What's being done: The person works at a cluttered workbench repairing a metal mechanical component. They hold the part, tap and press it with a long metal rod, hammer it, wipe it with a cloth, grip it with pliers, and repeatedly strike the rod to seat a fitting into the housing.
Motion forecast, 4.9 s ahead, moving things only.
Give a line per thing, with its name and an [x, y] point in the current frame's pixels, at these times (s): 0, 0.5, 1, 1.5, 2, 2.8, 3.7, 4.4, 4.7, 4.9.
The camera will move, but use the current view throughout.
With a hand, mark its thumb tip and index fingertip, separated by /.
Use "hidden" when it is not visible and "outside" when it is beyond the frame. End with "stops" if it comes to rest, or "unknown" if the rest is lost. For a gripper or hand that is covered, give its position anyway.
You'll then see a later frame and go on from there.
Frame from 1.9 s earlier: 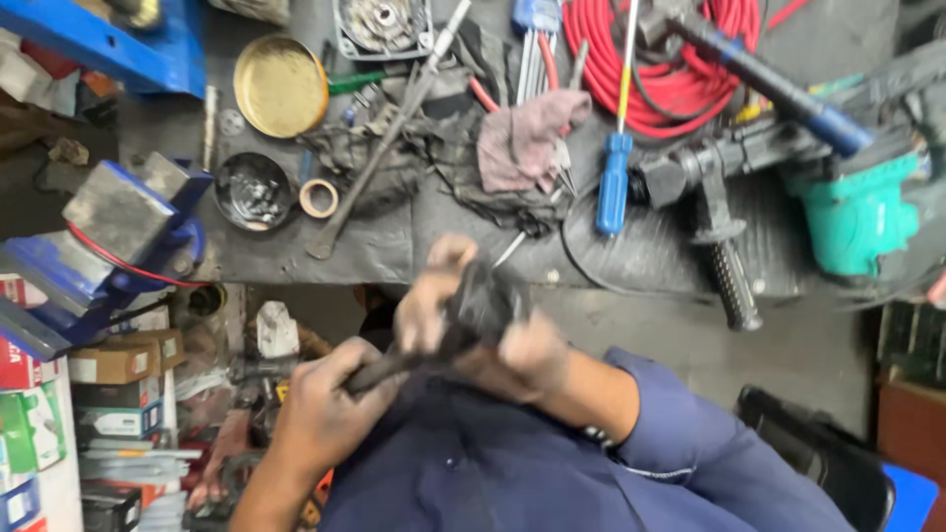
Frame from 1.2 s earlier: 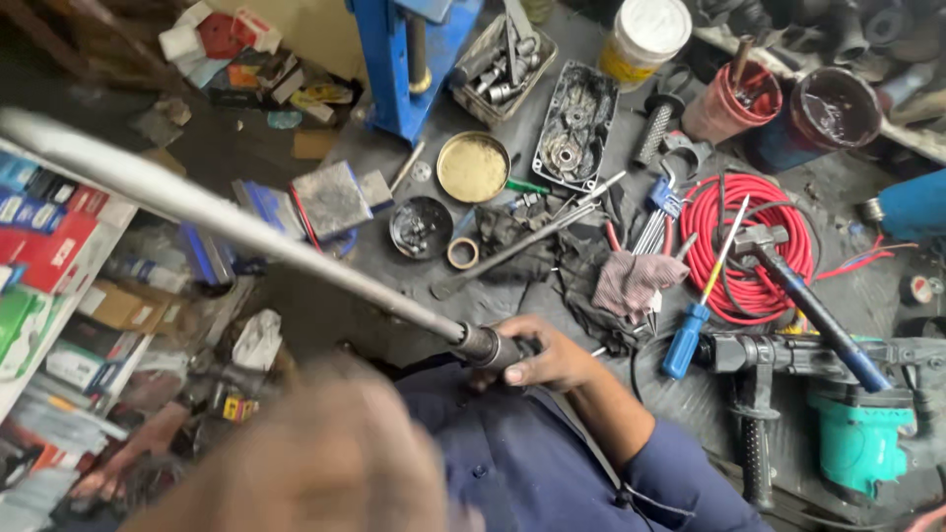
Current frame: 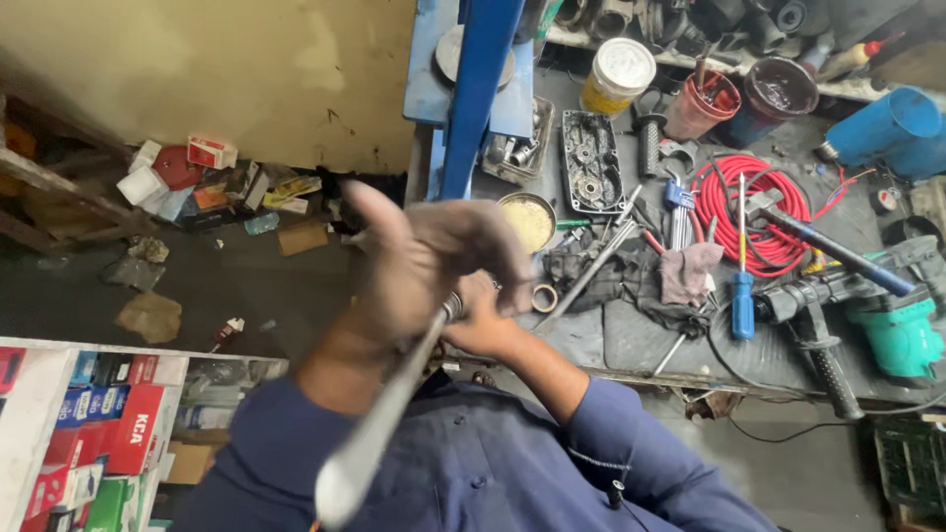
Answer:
long steel chisel bit: [387, 406] [459, 207] [278, 242] [217, 382] [319, 370] [579, 377] [548, 406] [176, 380] [177, 349] [208, 336]
black cylindrical tool holder housing: [454, 306] [447, 294] [441, 282] [460, 312] [459, 316] [785, 385] outside [484, 283] [447, 279] [438, 282]
left hand: [340, 177]/[526, 279] [518, 225]/[477, 241] [5, 161]/[158, 270] [140, 405]/[219, 415] [324, 385]/[336, 396] [537, 398]/[514, 405] [466, 413]/[442, 419] outside/[41, 452] outside/[59, 378] outside/[167, 355]
right hand: [422, 315]/[424, 274] [405, 297]/[396, 253] [405, 296]/[421, 287] [419, 309]/[434, 307] [420, 312]/[439, 309] [743, 328]/[775, 349] [915, 268]/[945, 296] [441, 287]/[459, 285] [412, 289]/[427, 286] [413, 308]/[422, 292]

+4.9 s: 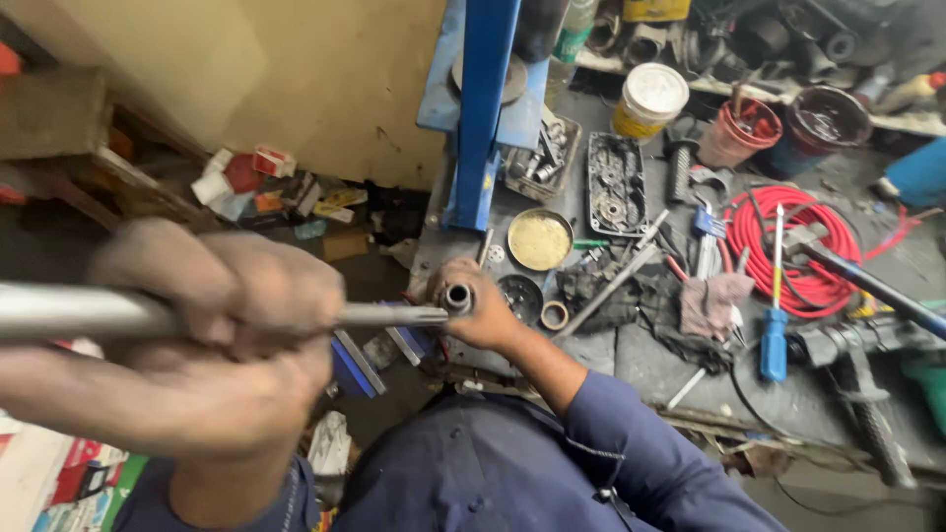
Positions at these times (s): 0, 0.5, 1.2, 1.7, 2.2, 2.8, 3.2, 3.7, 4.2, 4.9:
long steel chisel bit: [222, 313] [337, 240] [425, 234] [394, 257] [412, 242] [349, 409] [328, 414] [393, 406] [463, 397] [636, 320]
black cylindrical tool holder housing: [457, 297] [441, 305] [440, 316] [442, 318] [439, 308] [524, 430] [503, 492] outside outside [860, 472]
left hand: outside/[182, 324] [134, 281]/[349, 278] [490, 205]/[437, 262] [495, 222]/[484, 257] [492, 219]/[473, 266] [223, 361]/[260, 416] [272, 353]/[304, 424] outside [473, 429]/[474, 408] [608, 376]/[630, 367]
right hand: [430, 321]/[440, 305] [420, 326]/[415, 303] [416, 337]/[417, 308] [421, 340]/[410, 295] [416, 328]/[411, 305] [527, 464]/[513, 415] outside/[489, 484] outside [730, 526]/[706, 521] [860, 465]/[830, 456]

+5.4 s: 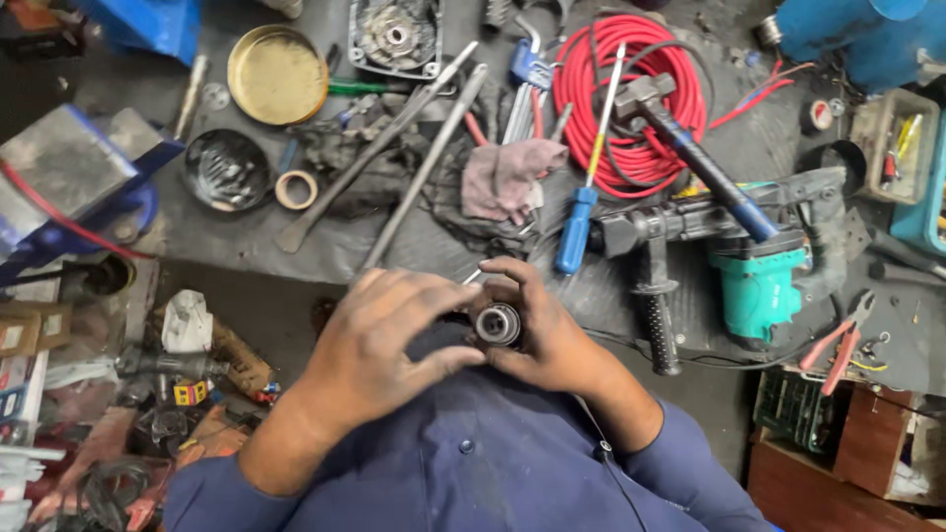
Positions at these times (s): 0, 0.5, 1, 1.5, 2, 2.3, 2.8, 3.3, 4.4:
black cylindrical tool holder housing: [497, 324] [210, 386] [47, 421] [34, 403] [88, 327] outside outside outside outside
steel vise handle: hidden hidden hidden hidden hidden outside [2, 283] [1, 289] [44, 327]
left hand: [472, 360]/[464, 293] [202, 398]/[208, 378] [65, 426]/[35, 400] [68, 423]/[18, 371] outside outside outside outside/[24, 215] [157, 386]/[151, 383]
right hand: [483, 353]/[485, 263] [256, 398]/[233, 329] [128, 415]/[122, 363] [111, 387]/[98, 346] [103, 360]/[154, 288] outside/[16, 238] outside [16, 310]/outside outside

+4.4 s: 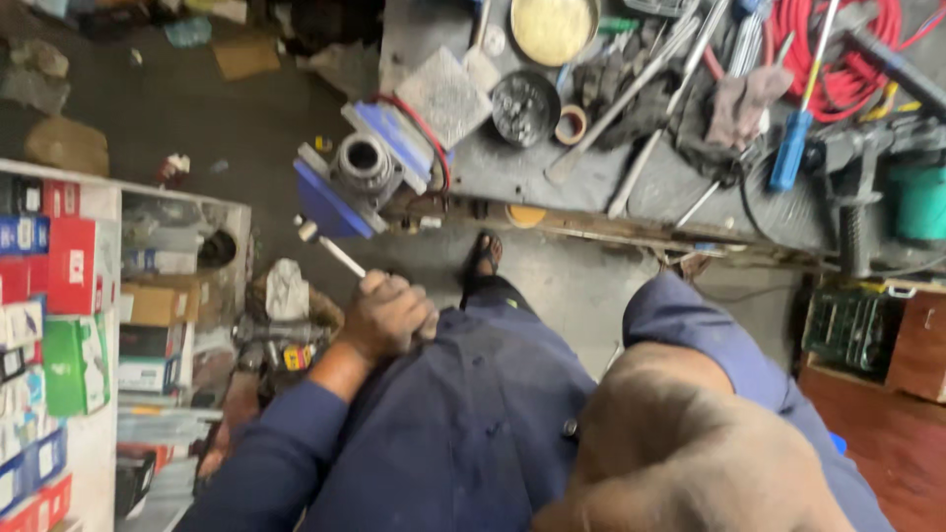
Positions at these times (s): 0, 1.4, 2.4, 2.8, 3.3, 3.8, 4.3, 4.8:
teal and black rotary hammer: [905, 166] [905, 166] [905, 166] [905, 166] [899, 167] [919, 168] outside outside
left hand: [441, 307]/[434, 305] [400, 238]/[404, 235] [510, 260]/[475, 253] [618, 255]/[612, 235] [778, 206]/[802, 150] [799, 201]/[828, 131] outside outside
right hand: outside [477, 297]/[466, 269] [669, 229]/[668, 210] [809, 224]/[857, 207] [800, 203]/[844, 186] [910, 223]/[902, 211] outside outside

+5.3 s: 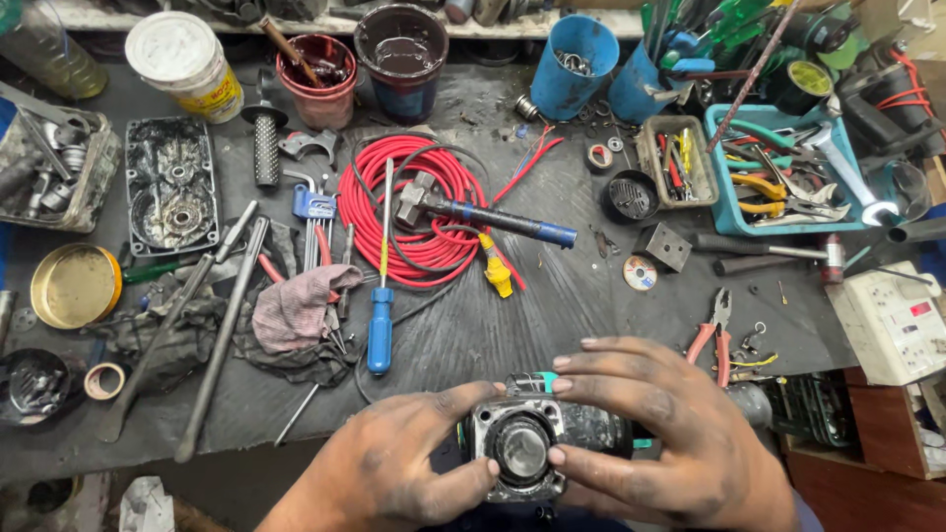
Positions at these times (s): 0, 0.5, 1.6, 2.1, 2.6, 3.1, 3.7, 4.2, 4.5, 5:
teal and black rotary hammer: [544, 432] [546, 422] [541, 457] [546, 455] [542, 449] [541, 458] [534, 469] stops
left hand: [483, 467]/[493, 452] [520, 496]/[531, 505] [478, 496]/[492, 510] [484, 483]/[502, 486] [492, 486]/[515, 483] [500, 492]/[533, 486] [501, 528]/[514, 418] [494, 512]/[499, 407] [498, 521]/[501, 460] [485, 496]/[510, 486]
right hand: [559, 482]/[561, 454] [578, 466]/[569, 441] [571, 516]/[561, 491] [606, 521]/[570, 507] [596, 520]/[574, 492] [590, 513]/[566, 499] [591, 517]/[572, 488] [579, 525]/[563, 521] outside/[563, 526] outside/[580, 529]

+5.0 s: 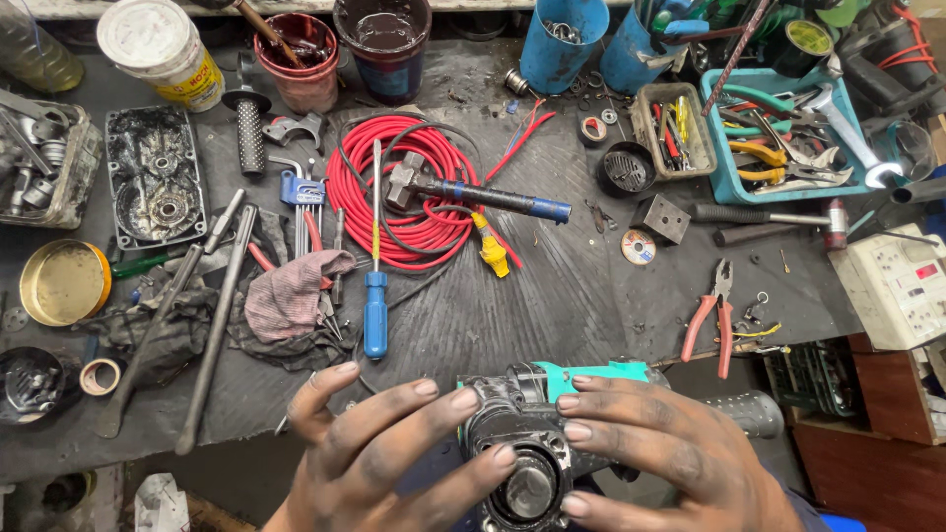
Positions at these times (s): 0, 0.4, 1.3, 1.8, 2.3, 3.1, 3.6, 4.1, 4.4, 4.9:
teal and black rotary hammer: [532, 439] [529, 443] [526, 446] [538, 438] [539, 434] [549, 410] [528, 276] [485, 282] stops
thin black O-ring: hidden hidden [516, 467] [337, 320] [378, 309] [345, 318] [333, 370] [318, 394] [300, 399] [375, 358]
left hand: [481, 470]/[504, 458] [470, 470]/[497, 449] [485, 466]/[480, 424] [327, 336]/[327, 322] [362, 344]/[359, 331] [326, 351]/[329, 339] [315, 394]/[323, 386] [304, 416]/[301, 409] [296, 430]/[276, 415] [275, 353]/[266, 336]
right hand: [586, 510]/[576, 497] [589, 479]/[551, 456] [558, 483]/[540, 390] [559, 502]/[551, 454] [564, 466]/[562, 456] [566, 434]/[600, 369] [537, 200]/[578, 135] [522, 222]/[530, 218] [327, 417]/[303, 391] [395, 357]/[396, 349]

